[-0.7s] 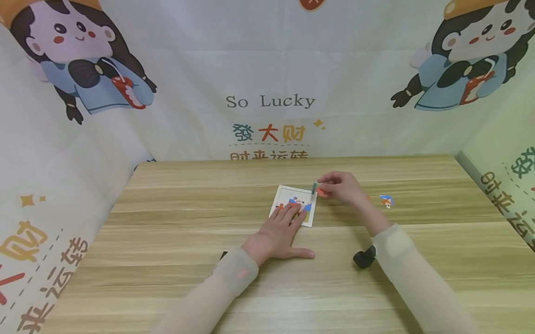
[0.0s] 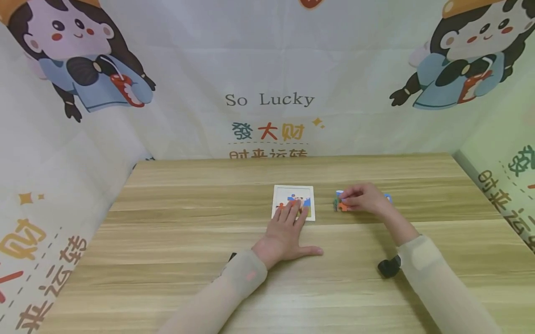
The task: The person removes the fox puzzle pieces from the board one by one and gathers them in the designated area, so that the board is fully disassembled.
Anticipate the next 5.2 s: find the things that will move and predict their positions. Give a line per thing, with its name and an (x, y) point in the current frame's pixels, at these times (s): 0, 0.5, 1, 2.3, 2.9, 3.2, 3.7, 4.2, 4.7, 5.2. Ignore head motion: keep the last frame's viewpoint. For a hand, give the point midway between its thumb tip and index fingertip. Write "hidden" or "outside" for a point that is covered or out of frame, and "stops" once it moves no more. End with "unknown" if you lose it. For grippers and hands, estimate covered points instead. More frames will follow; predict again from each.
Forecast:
orange, blue and white puzzle piece: (293, 199) (293, 199) (293, 199) (293, 199) (293, 199) (293, 199) (293, 201) (294, 199) (296, 197) (314, 189)
right hand: (330, 198) (334, 201) (335, 202) (320, 187) (293, 187) (287, 188) (285, 189) (284, 189) (287, 190) (302, 179)

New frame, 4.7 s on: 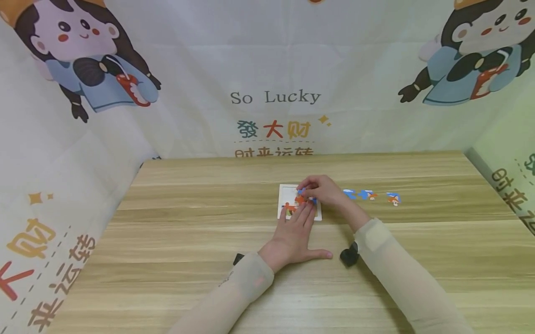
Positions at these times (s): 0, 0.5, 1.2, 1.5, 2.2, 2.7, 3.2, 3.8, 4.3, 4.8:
orange, blue and white puzzle piece: (302, 197) (320, 188) (362, 202) (367, 208) (370, 211) stops
right hand: (292, 189) (308, 178) (347, 192) (351, 197) (356, 198) (352, 193) (335, 188) (305, 190) (301, 196) (302, 190)

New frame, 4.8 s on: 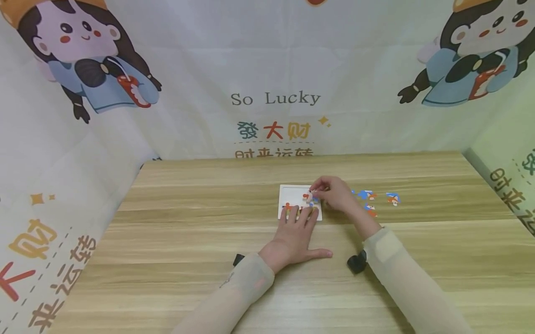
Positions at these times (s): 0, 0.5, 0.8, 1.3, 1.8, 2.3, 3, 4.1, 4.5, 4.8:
blue and white fox-face puzzle piece: (310, 198) (323, 193) (341, 192) (368, 198) (385, 208) (390, 212) stops
right hand: (303, 191) (314, 186) (331, 185) (356, 192) (372, 199) (377, 203) (362, 192) (287, 197) (281, 202) (281, 200)

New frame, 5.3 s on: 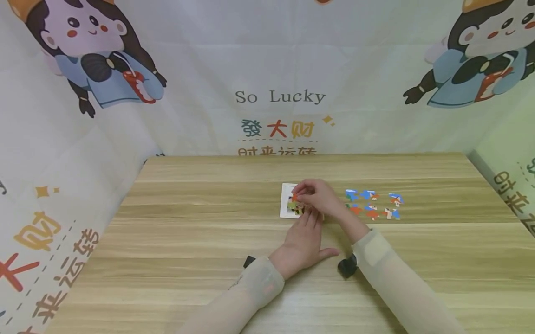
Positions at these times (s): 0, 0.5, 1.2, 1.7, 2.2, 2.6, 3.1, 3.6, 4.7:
yellow-green and orange corner puzzle piece: (294, 202) (319, 195) (350, 209) (354, 218) (354, 221) stops
right hand: (287, 194) (312, 187) (339, 200) (342, 208) (343, 210) (343, 208) (331, 196) (304, 193) (288, 202)

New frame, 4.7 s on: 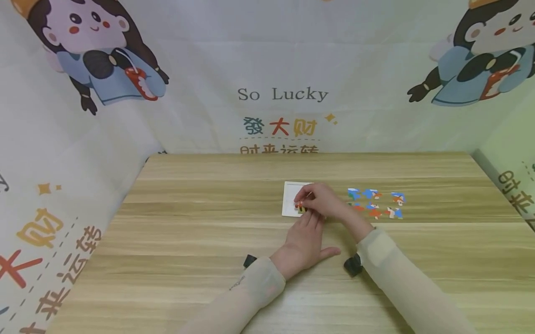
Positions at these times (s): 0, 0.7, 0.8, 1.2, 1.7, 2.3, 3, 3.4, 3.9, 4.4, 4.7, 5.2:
yellow puzzle piece with dark fox legs: (302, 206) (312, 194) (318, 194) (351, 196) (375, 216) (375, 225) (375, 226) (380, 229) stops
green corner puzzle piece with blue tab: (317, 205) (317, 205) (317, 205) (317, 205) (317, 205) (317, 205) (317, 205) (317, 205) (317, 205) (316, 210) (316, 208) (342, 204)
right hand: (290, 200) (299, 185) (305, 183) (336, 188) (359, 209) (361, 217) (362, 219) (351, 209) (316, 203) (306, 205) (306, 204) (330, 196)

